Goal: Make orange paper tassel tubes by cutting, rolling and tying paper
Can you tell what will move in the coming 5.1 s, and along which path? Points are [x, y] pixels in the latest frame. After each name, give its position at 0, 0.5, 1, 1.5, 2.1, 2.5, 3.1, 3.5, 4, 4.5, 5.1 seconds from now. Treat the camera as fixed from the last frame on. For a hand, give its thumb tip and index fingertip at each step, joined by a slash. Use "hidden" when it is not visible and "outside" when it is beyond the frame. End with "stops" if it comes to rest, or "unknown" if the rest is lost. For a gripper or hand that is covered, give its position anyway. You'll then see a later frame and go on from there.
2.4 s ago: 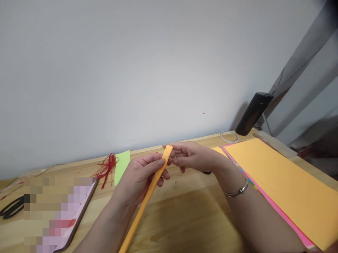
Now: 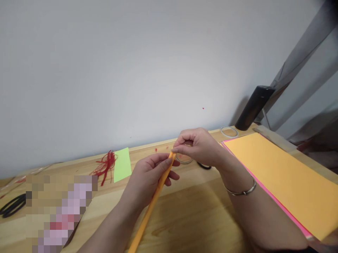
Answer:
folded orange paper strip: [154, 198] [153, 198] [153, 197] [156, 197] [159, 197] [152, 191] [150, 187] stops
left hand: [173, 157]/[178, 158] [174, 157]/[177, 159] [173, 159]/[176, 159] [177, 161]/[181, 164] [176, 162]/[180, 163] [167, 153]/[171, 158] [162, 149]/[167, 151] [162, 151]/[168, 151] [163, 151]/[169, 153] [164, 152]/[171, 155] [163, 152]/[159, 147]
right hand: [173, 148]/[177, 152] [174, 148]/[177, 152] [174, 146]/[177, 148] [175, 144]/[176, 144] [177, 138]/[177, 139] [176, 132]/[177, 134] [164, 147]/[167, 147] [163, 149]/[165, 149] [162, 149]/[167, 150] [162, 147]/[169, 149] [161, 149]/[164, 147]

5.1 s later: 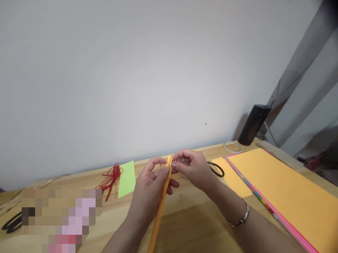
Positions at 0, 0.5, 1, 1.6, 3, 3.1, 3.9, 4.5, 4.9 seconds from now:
folded orange paper strip: [162, 202] [163, 200] [165, 200] [164, 201] [159, 202] [158, 202] [157, 205] [153, 204] [154, 209]
left hand: [171, 166]/[167, 161] [172, 165]/[168, 161] [171, 166]/[168, 161] [167, 163]/[169, 160] [169, 164]/[168, 164] [168, 164]/[168, 165] [170, 167]/[169, 165] [168, 165]/[168, 169] [172, 169]/[172, 174]
right hand: [170, 163]/[172, 162] [172, 162]/[171, 162] [175, 156]/[173, 166] [174, 157]/[173, 163] [175, 160]/[175, 168] [175, 160]/[172, 169] [173, 162]/[173, 167] [180, 159]/[173, 159] [181, 163]/[176, 168]

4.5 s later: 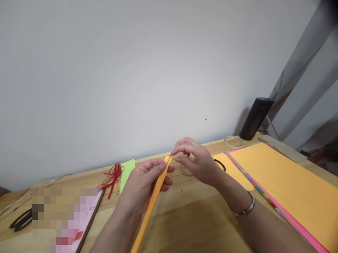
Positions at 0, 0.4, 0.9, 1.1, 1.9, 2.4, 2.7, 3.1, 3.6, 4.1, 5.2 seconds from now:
folded orange paper strip: [152, 202] [153, 207] [153, 209] [155, 207] [156, 206] [158, 206] [158, 206] [158, 206] [158, 206] [158, 207] [161, 210]
left hand: [166, 162]/[167, 166] [171, 167]/[171, 171] [173, 168]/[173, 173] [174, 168]/[174, 171] [175, 168]/[175, 172] [176, 169]/[177, 173] [178, 169]/[178, 173] [178, 170]/[178, 173] [178, 171]/[178, 173] [177, 170]/[180, 172] [178, 175]/[174, 176]
right hand: [179, 156]/[172, 156] [179, 160]/[175, 166] [179, 165]/[176, 170] [178, 166]/[176, 169] [177, 167]/[174, 170] [177, 170]/[175, 167] [177, 169]/[176, 169] [177, 169]/[177, 170] [177, 169]/[179, 170] [178, 167]/[180, 170] [177, 165]/[179, 169]

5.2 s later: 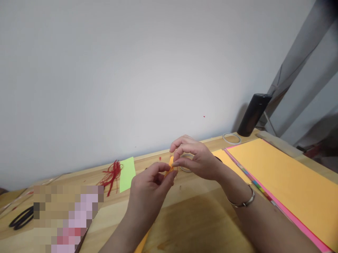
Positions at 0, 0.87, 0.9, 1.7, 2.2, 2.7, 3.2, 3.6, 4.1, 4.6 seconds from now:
folded orange paper strip: [158, 205] [156, 199] [156, 199] [160, 198] [162, 198] [157, 201] [161, 201] [163, 200] stops
left hand: [176, 172]/[172, 173] [170, 164]/[169, 167] [169, 164]/[169, 166] [173, 165]/[172, 165] [170, 164]/[172, 162] [171, 163]/[173, 160] [171, 164]/[177, 161] [171, 166]/[179, 162] [171, 165]/[180, 162] [172, 166]/[180, 166]
right hand: [174, 162]/[176, 165] [175, 159]/[168, 144] [175, 162]/[167, 145] [176, 158]/[172, 156] [176, 158]/[174, 158] [176, 160]/[174, 157] [177, 158]/[177, 160] [175, 163]/[176, 159] [173, 160]/[173, 150] [171, 162]/[175, 159]

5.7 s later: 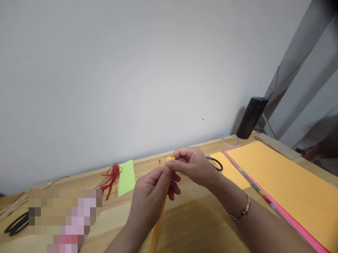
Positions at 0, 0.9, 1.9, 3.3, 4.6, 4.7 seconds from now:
left hand: [174, 169]/[179, 182] [169, 166]/[175, 169] [170, 169]/[178, 171] [169, 167]/[175, 161] stops
right hand: [167, 165]/[172, 168] [174, 151]/[173, 156] [184, 146]/[179, 140] [175, 166]/[170, 170] [174, 164]/[170, 170] [173, 163]/[169, 169]

